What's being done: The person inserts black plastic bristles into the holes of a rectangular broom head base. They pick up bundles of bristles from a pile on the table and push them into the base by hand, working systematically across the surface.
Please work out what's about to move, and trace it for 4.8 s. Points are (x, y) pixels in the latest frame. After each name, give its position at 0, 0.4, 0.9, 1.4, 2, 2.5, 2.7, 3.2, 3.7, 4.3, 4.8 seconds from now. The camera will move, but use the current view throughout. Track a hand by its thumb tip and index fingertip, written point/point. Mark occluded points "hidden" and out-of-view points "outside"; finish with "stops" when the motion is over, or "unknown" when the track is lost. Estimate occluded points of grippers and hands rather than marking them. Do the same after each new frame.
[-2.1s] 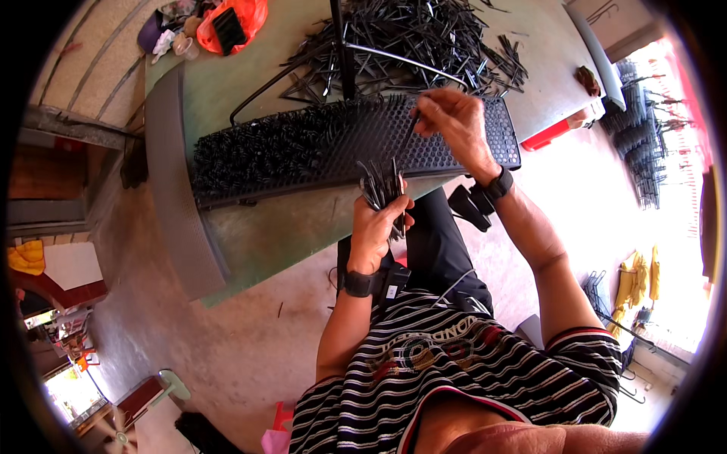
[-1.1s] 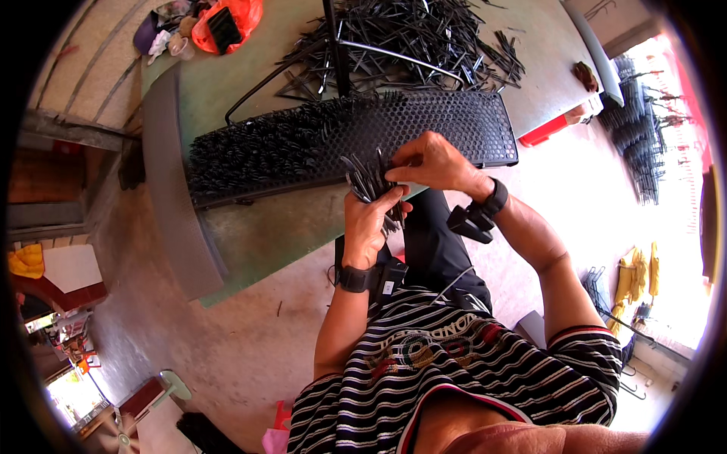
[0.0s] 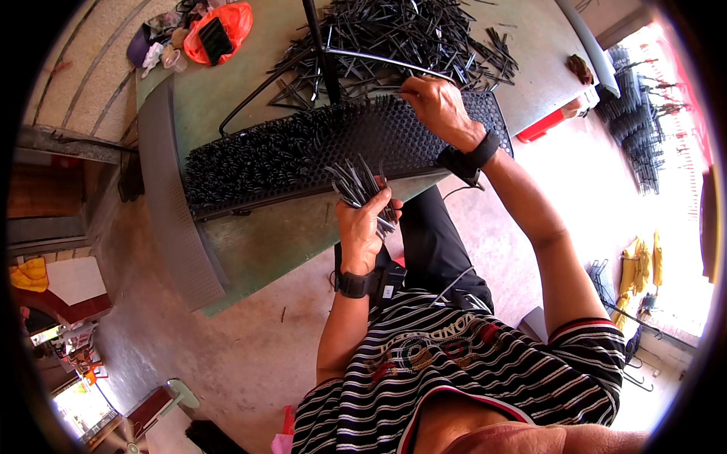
bundle of black plastic bristles: (363, 193) (373, 191) (378, 194) (370, 193) (382, 199) (362, 206) (355, 206) (363, 208) (365, 206) (362, 203) (374, 204)
single black plastic bristle: hidden (401, 162) (421, 101) (411, 92) hidden hidden hidden hidden hidden hidden hidden
left hand: (388, 189)/(383, 183) (394, 189)/(392, 180) (400, 193)/(400, 183) (394, 195)/(393, 187) (400, 209)/(398, 201) (383, 211)/(383, 203) (377, 210)/(376, 201) (385, 211)/(385, 200) (386, 214)/(386, 205) (383, 211)/(381, 203) (395, 212)/(392, 204)
right hand: (408, 93)/(411, 89) (399, 144)/(394, 143) (432, 86)/(437, 77) (417, 86)/(421, 80) (375, 149)/(377, 150) (368, 92)/(370, 83) (360, 99)/(359, 91) (352, 183)/(346, 177) (369, 99)/(371, 90) (342, 171)/(340, 154) (358, 123)/(358, 119)

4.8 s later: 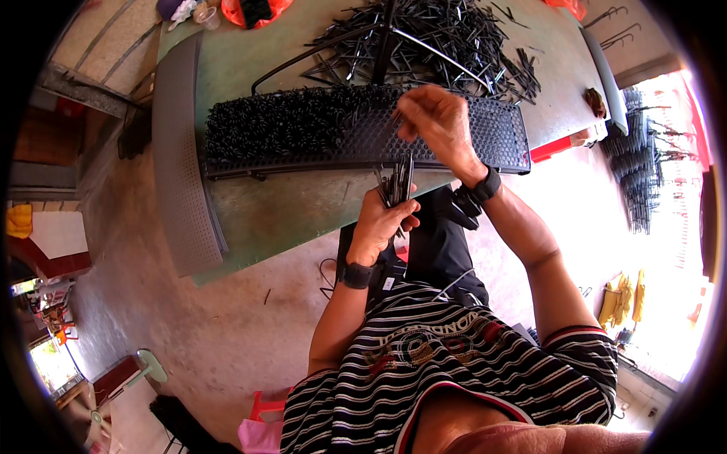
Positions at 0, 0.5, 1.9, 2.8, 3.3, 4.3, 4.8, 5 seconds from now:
bundle of black plastic bristles: (396, 188) (390, 188) (387, 187) (374, 189) (371, 188) (367, 190) (363, 193) (361, 195)
single black plastic bristle: (392, 133) (377, 104) hidden hidden hidden hidden hidden hidden
left hand: (416, 200)/(413, 192) (408, 199)/(408, 192) (407, 199)/(403, 188) (393, 197)/(392, 183) (390, 196)/(390, 182) (378, 187)/(385, 180) (372, 195)/(373, 179) (375, 198)/(373, 179)
right hand: (402, 106)/(400, 102) (383, 101)/(386, 96) (369, 110)/(369, 105) (406, 113)/(412, 106) (387, 96)/(392, 89) (382, 172)/(385, 182) (392, 106)/(398, 93) (381, 104)/(382, 92)

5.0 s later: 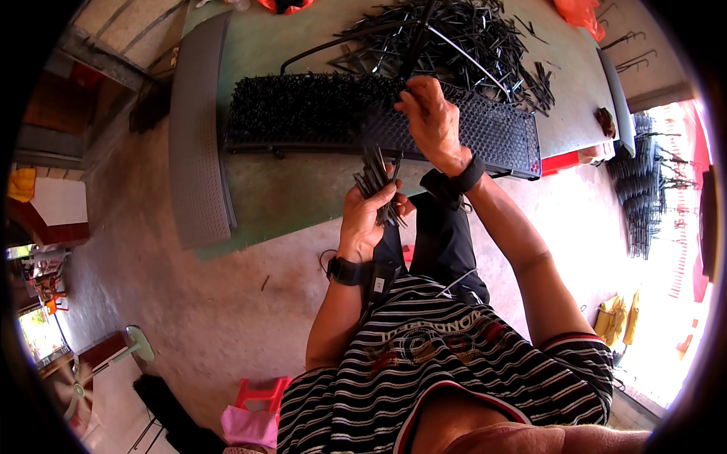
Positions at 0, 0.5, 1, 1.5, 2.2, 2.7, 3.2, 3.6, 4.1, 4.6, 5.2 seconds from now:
bundle of black plastic bristles: (378, 182) (382, 179) (395, 182) (374, 185) (363, 187) (361, 186) (389, 191) (385, 189) (407, 224) (387, 180) (372, 169)
left hand: (392, 186)/(391, 168) (400, 184)/(396, 172) (413, 189)/(412, 180) (391, 182)/(388, 173) (385, 186)/(377, 178) (383, 185)/(373, 175) (409, 200)/(406, 185) (404, 201)/(404, 191) (428, 219)/(433, 203) (372, 189)/(377, 167) (396, 168)/(385, 152)
right hand: (407, 96)/(410, 84) (381, 141)/(374, 128) (386, 147)/(385, 141) (393, 147)/(386, 148) (409, 96)/(414, 87) (391, 109)/(388, 101) (382, 158)/(379, 150) (404, 160)/(372, 140) (419, 212)/(404, 191) (384, 210)/(396, 218) (405, 165)/(381, 166)

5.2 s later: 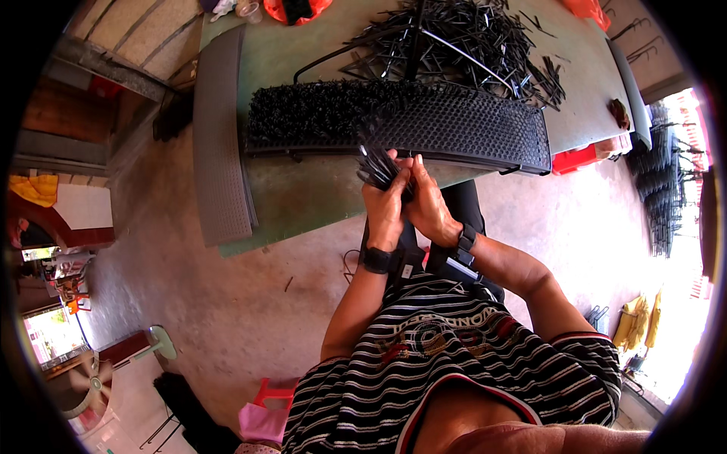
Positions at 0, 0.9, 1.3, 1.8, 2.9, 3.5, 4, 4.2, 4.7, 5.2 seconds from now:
bundle of black plastic bristles: (383, 170) (371, 178) (364, 179) (361, 178) (372, 177) (386, 173) (383, 175) (383, 175) (393, 172) (395, 173)
single black plastic bristle: hidden (401, 165) (398, 115) hidden hidden hidden hidden hidden hidden hidden
left hand: (405, 167)/(395, 153) (397, 175)/(392, 169) (386, 177)/(381, 166) (382, 175)/(377, 170) (391, 172)/(387, 168) (408, 171)/(401, 160) (401, 172)/(397, 164) (399, 172)/(396, 163) (416, 167)/(409, 159) (412, 170)/(410, 162)
right hand: (414, 165)/(392, 167) (406, 136)/(403, 139) (401, 102)/(405, 94) (394, 106)/(394, 96) (401, 104)/(402, 98) (443, 91)/(447, 80) (437, 81)/(441, 72) (431, 86)/(431, 79) (423, 137)/(428, 140) (456, 80)/(462, 72)

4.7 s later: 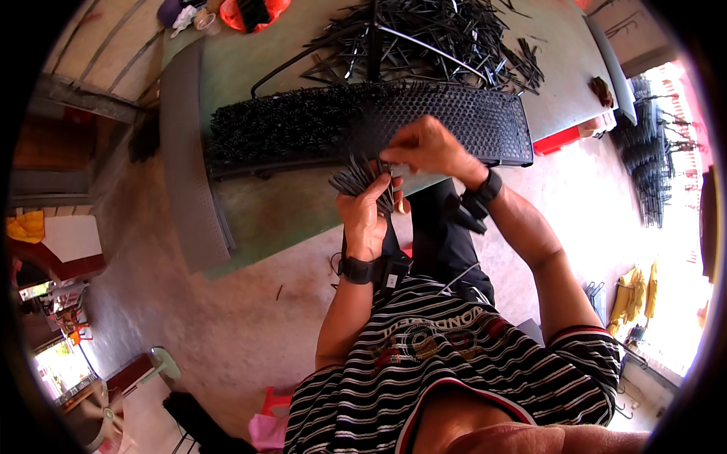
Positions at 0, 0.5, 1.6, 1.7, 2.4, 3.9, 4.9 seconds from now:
bundle of black plastic bristles: (363, 182) (366, 181) (362, 188) (358, 189) (348, 190) stops
left hand: (387, 174)/(380, 165) (384, 176)/(381, 167) (386, 182)/(380, 175) (384, 183)/(377, 177) (366, 184)/(361, 177) stops
right hand: (392, 140)/(398, 143) (423, 76)/(430, 66) (381, 151)/(388, 158) (382, 147)/(387, 153) (382, 107)/(378, 96) (404, 92)/(406, 82) (392, 108)/(392, 103)

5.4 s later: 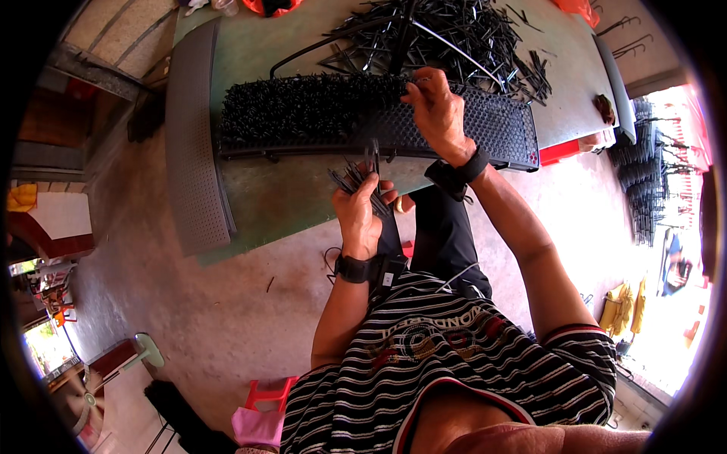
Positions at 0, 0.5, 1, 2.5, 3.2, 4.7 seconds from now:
right hand: (411, 87)/(417, 76) (388, 139)/(389, 144) (397, 90)/(407, 84) (378, 132)/(384, 123) (376, 107)/(375, 97) (371, 109)/(376, 95)

